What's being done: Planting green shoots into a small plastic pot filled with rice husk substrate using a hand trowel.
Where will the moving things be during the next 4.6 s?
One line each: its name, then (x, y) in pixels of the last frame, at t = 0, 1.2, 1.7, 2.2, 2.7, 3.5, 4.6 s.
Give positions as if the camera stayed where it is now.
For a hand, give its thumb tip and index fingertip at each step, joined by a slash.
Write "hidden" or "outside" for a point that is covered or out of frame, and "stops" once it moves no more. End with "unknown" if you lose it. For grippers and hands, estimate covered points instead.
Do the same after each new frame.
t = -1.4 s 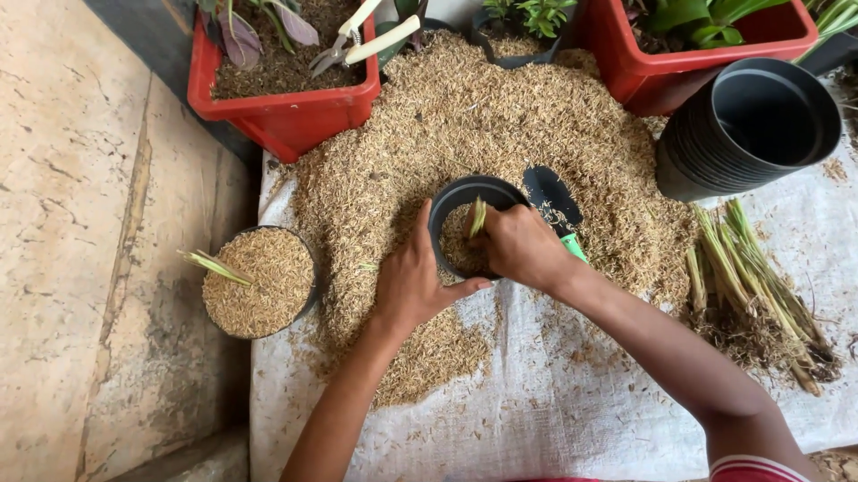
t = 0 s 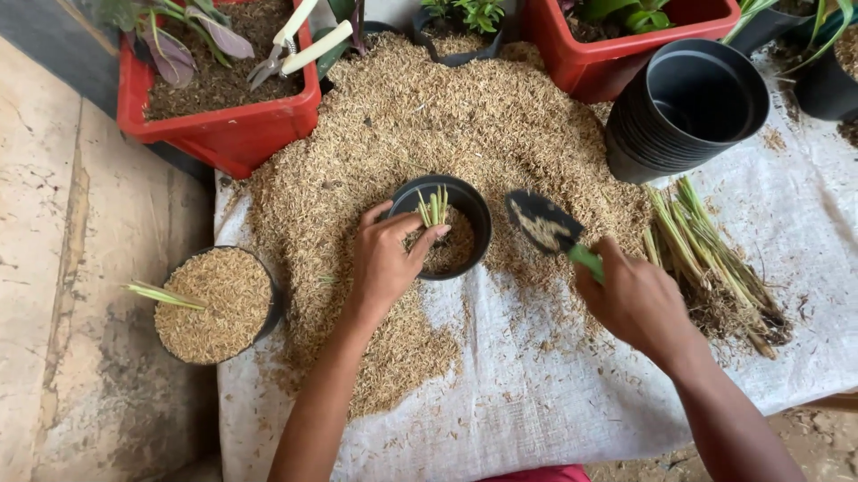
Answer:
black hand trowel with green handle: (560, 238) (555, 229) (515, 256) (494, 246) (586, 267) (550, 216) (587, 250)
left hand: (438, 229)/(432, 227) (433, 216)/(420, 217) (433, 218)/(421, 216) (436, 219)/(423, 219) (441, 220)/(429, 216) (434, 219)/(424, 218) (451, 228)/(405, 177)
right hand: (585, 271)/(593, 261) (569, 246)/(582, 236) (552, 273)/(559, 261) (509, 255)/(534, 241) (612, 296)/(615, 290) (567, 235)/(575, 222) (605, 269)/(618, 277)

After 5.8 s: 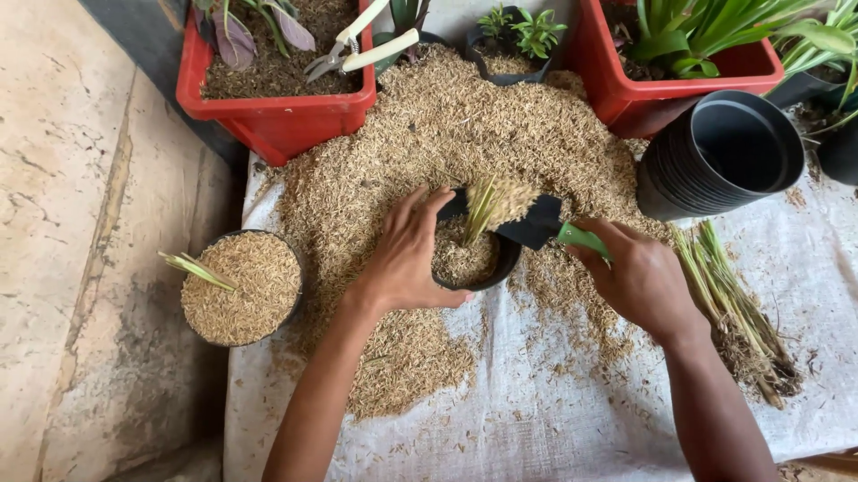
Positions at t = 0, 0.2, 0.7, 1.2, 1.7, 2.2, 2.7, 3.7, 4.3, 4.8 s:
black hand trowel with green handle: (543, 225) (529, 224) (538, 232) (653, 186) (596, 216) (514, 261) (506, 253) (516, 257) (518, 255) (536, 247)
small bunch of green shoots: (479, 213) (479, 213) (479, 213) (486, 212) (473, 196) (473, 199) (478, 201) (477, 200) (482, 206) (475, 205)
left hand: (466, 299)/(445, 193) (476, 305)/(449, 195) (494, 298)/(452, 237) (487, 232)/(478, 198) (474, 220)/(467, 214) (471, 218)/(462, 213) (474, 219)/(465, 214) stops
right hand: (577, 249)/(573, 220) (566, 239)/(563, 210) (574, 247)/(568, 230) (612, 232)/(619, 185) (574, 221)/(573, 210) (525, 268)/(502, 257) (526, 261)/(512, 262) (534, 258)/(525, 250) (534, 253)/(534, 244) (553, 245)/(545, 232)

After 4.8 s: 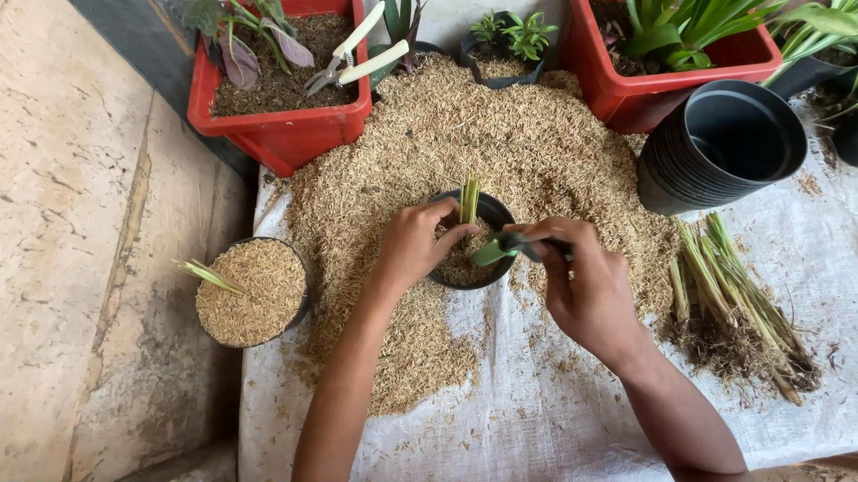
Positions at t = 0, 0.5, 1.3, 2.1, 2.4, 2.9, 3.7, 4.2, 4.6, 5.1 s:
black hand trowel with green handle: (526, 242) (493, 255) (530, 234) (519, 235) (499, 246) (512, 254) (517, 244) (526, 220) (524, 216) (514, 233)
right hand: (543, 240)/(533, 227) (516, 259)/(504, 251) (556, 231)/(548, 215) (544, 233)/(532, 220) (527, 248)/(517, 243) (534, 253)/(522, 240) (539, 239)/(530, 222) (545, 214)/(544, 200) (545, 216)/(540, 206) (534, 232)/(524, 219)

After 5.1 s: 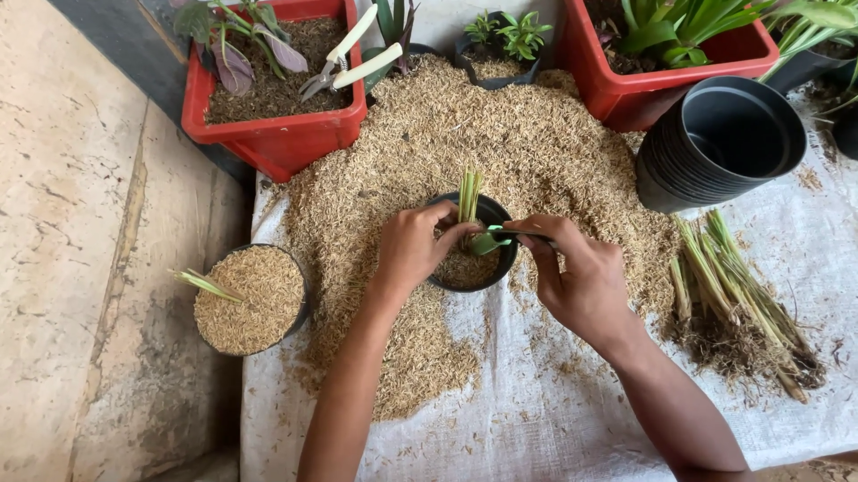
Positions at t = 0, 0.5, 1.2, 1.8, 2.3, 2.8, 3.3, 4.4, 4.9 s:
black hand trowel with green handle: (511, 234) (485, 248) (553, 242) (614, 220) (629, 221) (654, 209) (637, 214) (494, 265) (487, 261)
small bunch of green shoots: (469, 199) (469, 200) (471, 202) (490, 224) (490, 224) (490, 224) (490, 224) (459, 215) (457, 216)
left hand: (469, 223)/(458, 218) (471, 224)/(459, 217) (457, 227)/(454, 191) (463, 309)/(443, 189) (457, 309)/(455, 197) (453, 315)/(452, 201) (474, 324)/(444, 197) (461, 238)/(453, 231) (460, 242)/(452, 234)
right hand: (531, 233)/(520, 220) (511, 253)/(492, 249) (602, 249)/(619, 246) (672, 230)/(714, 234) (717, 237)/(773, 247) (748, 212)/(790, 224) (715, 216)/(754, 225) (517, 258)/(513, 254) (514, 258)/(502, 254)

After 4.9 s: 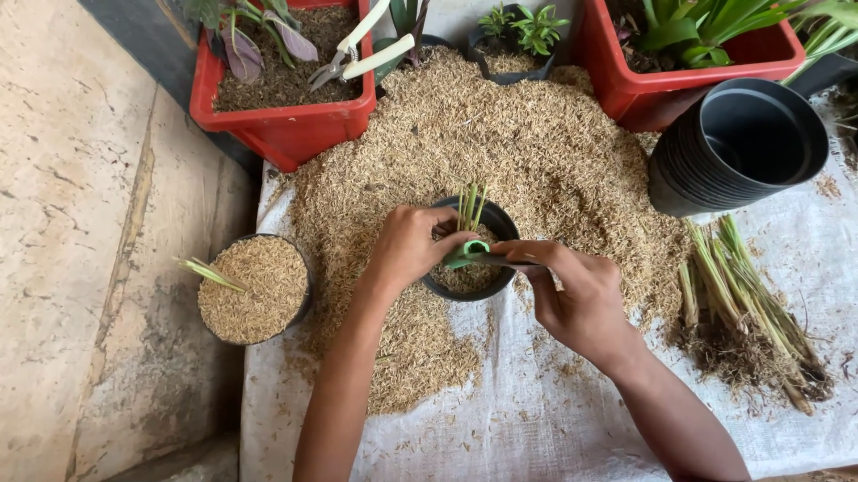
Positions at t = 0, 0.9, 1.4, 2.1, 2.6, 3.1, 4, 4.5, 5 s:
black hand trowel with green handle: (496, 258) (505, 261) (509, 261) (520, 254) (521, 237) (518, 230) (491, 272) (518, 254) (517, 251)
right hand: (524, 256)/(512, 252) (542, 257)/(521, 252) (540, 257)/(514, 251) (554, 251)/(525, 247) (549, 237)/(525, 231) (552, 234)/(529, 227) (531, 268)/(503, 270) (553, 251)/(526, 237) (542, 245)/(515, 229)

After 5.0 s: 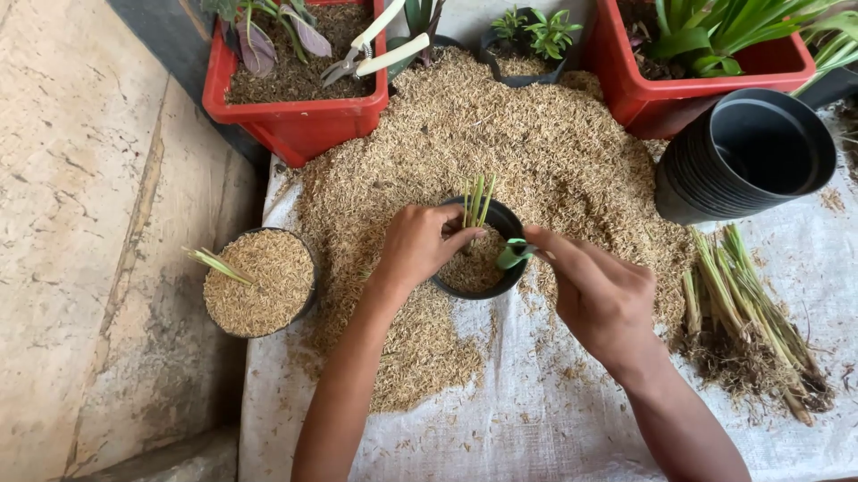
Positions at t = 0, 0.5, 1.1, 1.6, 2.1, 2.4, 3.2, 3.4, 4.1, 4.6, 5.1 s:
black hand trowel with green handle: (528, 249) (515, 255) (523, 245) (532, 226) (536, 227) (539, 243) (506, 257) (509, 263) (504, 252) (530, 242) (589, 302)
left hand: (476, 227)/(465, 225) (476, 228)/(464, 226) (479, 227)/(465, 224) (477, 229)/(467, 225) (478, 229)/(467, 222) (479, 228)/(466, 223) (479, 230)/(468, 222) (482, 228)/(469, 223) (480, 238)/(470, 228) (473, 235)/(467, 231) (445, 228)/(458, 180)
right hand: (553, 244)/(527, 227) (531, 259)/(519, 233) (551, 248)/(538, 224) (565, 223)/(558, 211) (572, 231)/(555, 221) (579, 238)/(562, 227) (549, 256)/(524, 251) (550, 259)/(522, 247) (492, 254)/(503, 240) (534, 255)/(579, 218) (609, 322)/(604, 302)

